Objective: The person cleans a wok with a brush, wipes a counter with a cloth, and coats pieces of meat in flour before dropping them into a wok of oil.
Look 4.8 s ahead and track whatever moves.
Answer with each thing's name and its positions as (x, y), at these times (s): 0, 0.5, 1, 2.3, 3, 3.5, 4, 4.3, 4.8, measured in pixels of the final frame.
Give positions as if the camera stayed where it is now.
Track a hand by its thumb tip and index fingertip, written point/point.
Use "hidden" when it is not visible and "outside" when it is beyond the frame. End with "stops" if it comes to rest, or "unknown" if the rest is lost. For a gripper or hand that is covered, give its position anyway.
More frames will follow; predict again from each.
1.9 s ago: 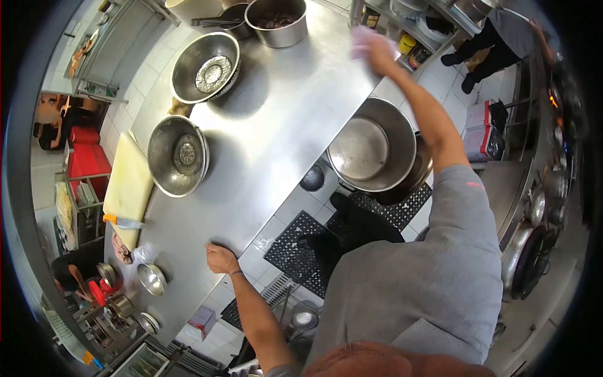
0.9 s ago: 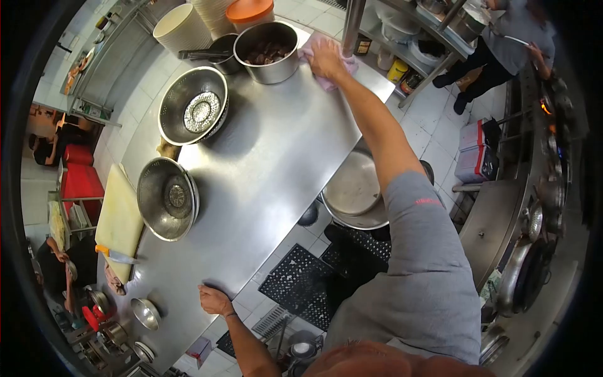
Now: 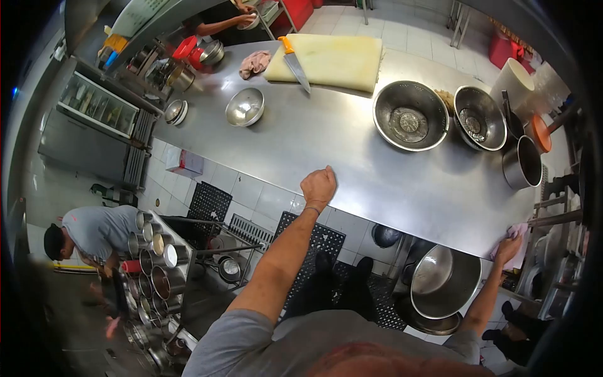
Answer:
pink cloth: (514, 238) (448, 225) (406, 187) stops
right hand: (513, 238)/(519, 231) (453, 226)/(452, 208) (375, 302)/(380, 298) outside outside outside outside outside outside

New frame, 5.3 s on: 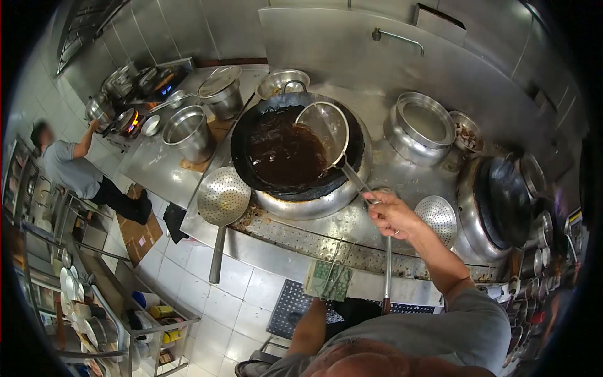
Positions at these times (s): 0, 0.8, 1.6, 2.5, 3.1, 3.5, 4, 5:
fine mesh strainer with wire handle: (321, 135) (335, 100) (466, 113) hidden hidden hidden hidden (400, 183)
small steel bowl of flour: hidden hidden hidden hidden hidden hidden outside (355, 286)
handful of floured raw meat pieces: hidden hidden hidden hidden hidden hidden outside (378, 295)
left hand: (333, 273)/(332, 271) (330, 276)/(328, 275) (336, 284)/(334, 283) (324, 369)/(323, 367) outside outside outside (329, 292)/(324, 294)
right hand: (372, 208)/(366, 195) (392, 203)/(384, 190) (465, 202)/(468, 189) (337, 294)/(320, 289) (333, 284)/(320, 276) (330, 296)/(320, 288) outside (348, 261)/(337, 249)

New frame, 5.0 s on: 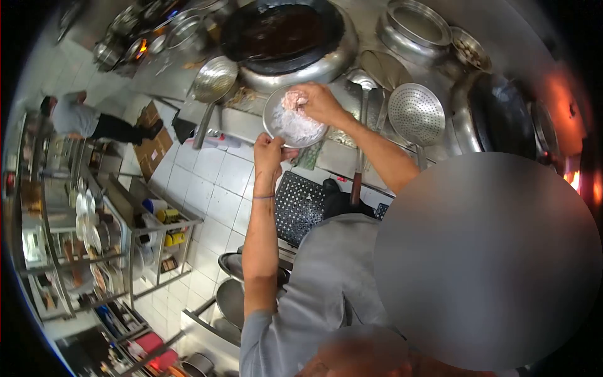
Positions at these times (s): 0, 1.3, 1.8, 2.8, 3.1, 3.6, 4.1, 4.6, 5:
small steel bowl of flour: (295, 118) (333, 94) (333, 94) (304, 107) stops
handful of floured raw meat pieces: (296, 104) (313, 87) (315, 83) (286, 101) (284, 104) (283, 97) (274, 82) (249, 80) (240, 83)
left hand: (283, 139)/(279, 141) (321, 149)/(320, 143) (319, 110)/(317, 115) (291, 116)/(295, 114) (290, 116)/(293, 114) (291, 117)/(293, 115) (269, 86)/(275, 95) (269, 79)/(282, 81) (266, 85)/(272, 81)
right hand: (301, 107)/(290, 93) (329, 97)/(332, 89) (333, 81)/(334, 79) (307, 110)/(303, 103) (303, 114)/(304, 102) (301, 110)/(302, 94) (295, 97)/(296, 85) (305, 108)/(302, 105) (294, 90)/(295, 88)

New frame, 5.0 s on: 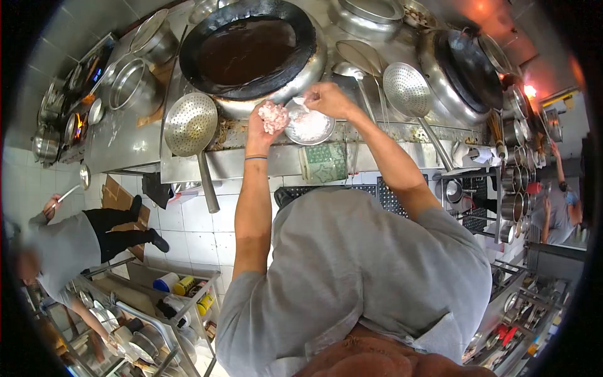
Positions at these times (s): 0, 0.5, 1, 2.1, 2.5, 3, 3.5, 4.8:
handful of floured raw meat pieces: (273, 117) (264, 117) (275, 114) (297, 113) (308, 110) (303, 112) hidden (306, 104)
left hand: (274, 110)/(277, 103) (255, 102)/(264, 104) (270, 98)/(277, 100) (285, 103)/(294, 100) (305, 98)/(318, 97) (301, 98)/(315, 95) (306, 104)/(309, 94) (288, 90)/(310, 84)
right hand: (307, 106)/(305, 103) (304, 108)/(304, 108) (282, 112)/(284, 106) (302, 119)/(298, 94) (303, 108)/(303, 94) (303, 102)/(302, 92) (301, 108)/(296, 95) (299, 86)/(304, 93)

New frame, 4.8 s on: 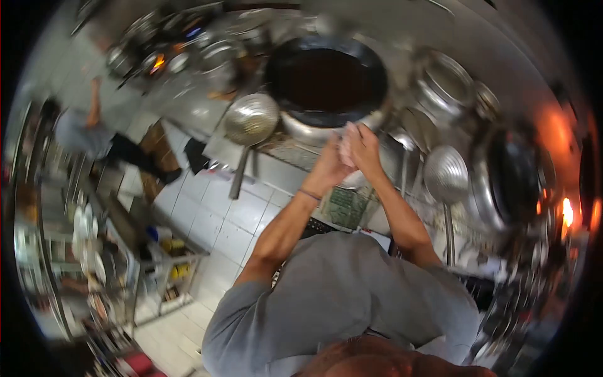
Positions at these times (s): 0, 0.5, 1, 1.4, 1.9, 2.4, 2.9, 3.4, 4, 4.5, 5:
handful of floured raw meat pieces: (347, 149) (356, 153) (359, 152) (338, 154) (306, 151) (335, 147) (346, 156) (331, 169) (335, 172) (337, 177) (340, 172)
left hand: (337, 131)/(358, 135) (351, 128)/(366, 134) (355, 142)/(363, 140) (333, 144)/(344, 141) (287, 143)/(305, 135) (342, 152)/(341, 135) (344, 142)/(354, 140) (342, 154)/(346, 151) (344, 159)/(346, 158) stops
right hand: (348, 132)/(350, 139) (365, 154)/(359, 138) (383, 147)/(379, 145) (374, 149)/(371, 151) (356, 88)/(354, 83) (342, 149)/(340, 138) (366, 145)/(366, 135) (361, 149)/(357, 147) (353, 163)/(351, 159) (358, 169)/(356, 166) (355, 160)/(354, 158)

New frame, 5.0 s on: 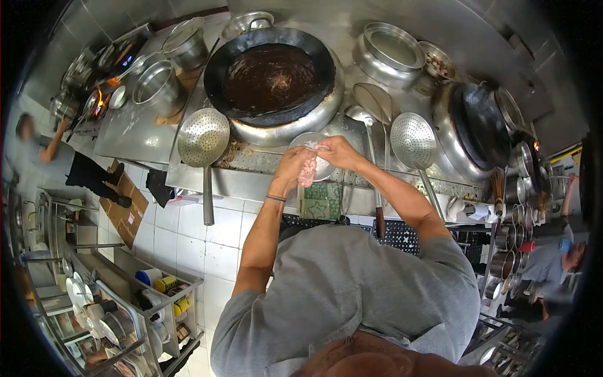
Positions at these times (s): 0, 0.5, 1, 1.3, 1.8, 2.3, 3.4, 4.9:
handful of floured raw meat pieces: (307, 170) (301, 170) (308, 167) (292, 173) (279, 174) (310, 153) (258, 230) (244, 212)
left hand: (313, 153)/(314, 156) (306, 147)/(307, 152) (315, 152)/(313, 151) (293, 156)/(292, 156) (280, 159)/(279, 154) (310, 156)/(298, 139) (256, 210)/(259, 213) (227, 209)/(237, 203)
right hand: (319, 153)/(318, 151) (345, 125)/(343, 128) (339, 133)/(333, 129) (326, 140)/(326, 138) (318, 79)/(316, 74) (306, 146)/(302, 149) (332, 141)/(333, 153) (309, 135)/(306, 128)

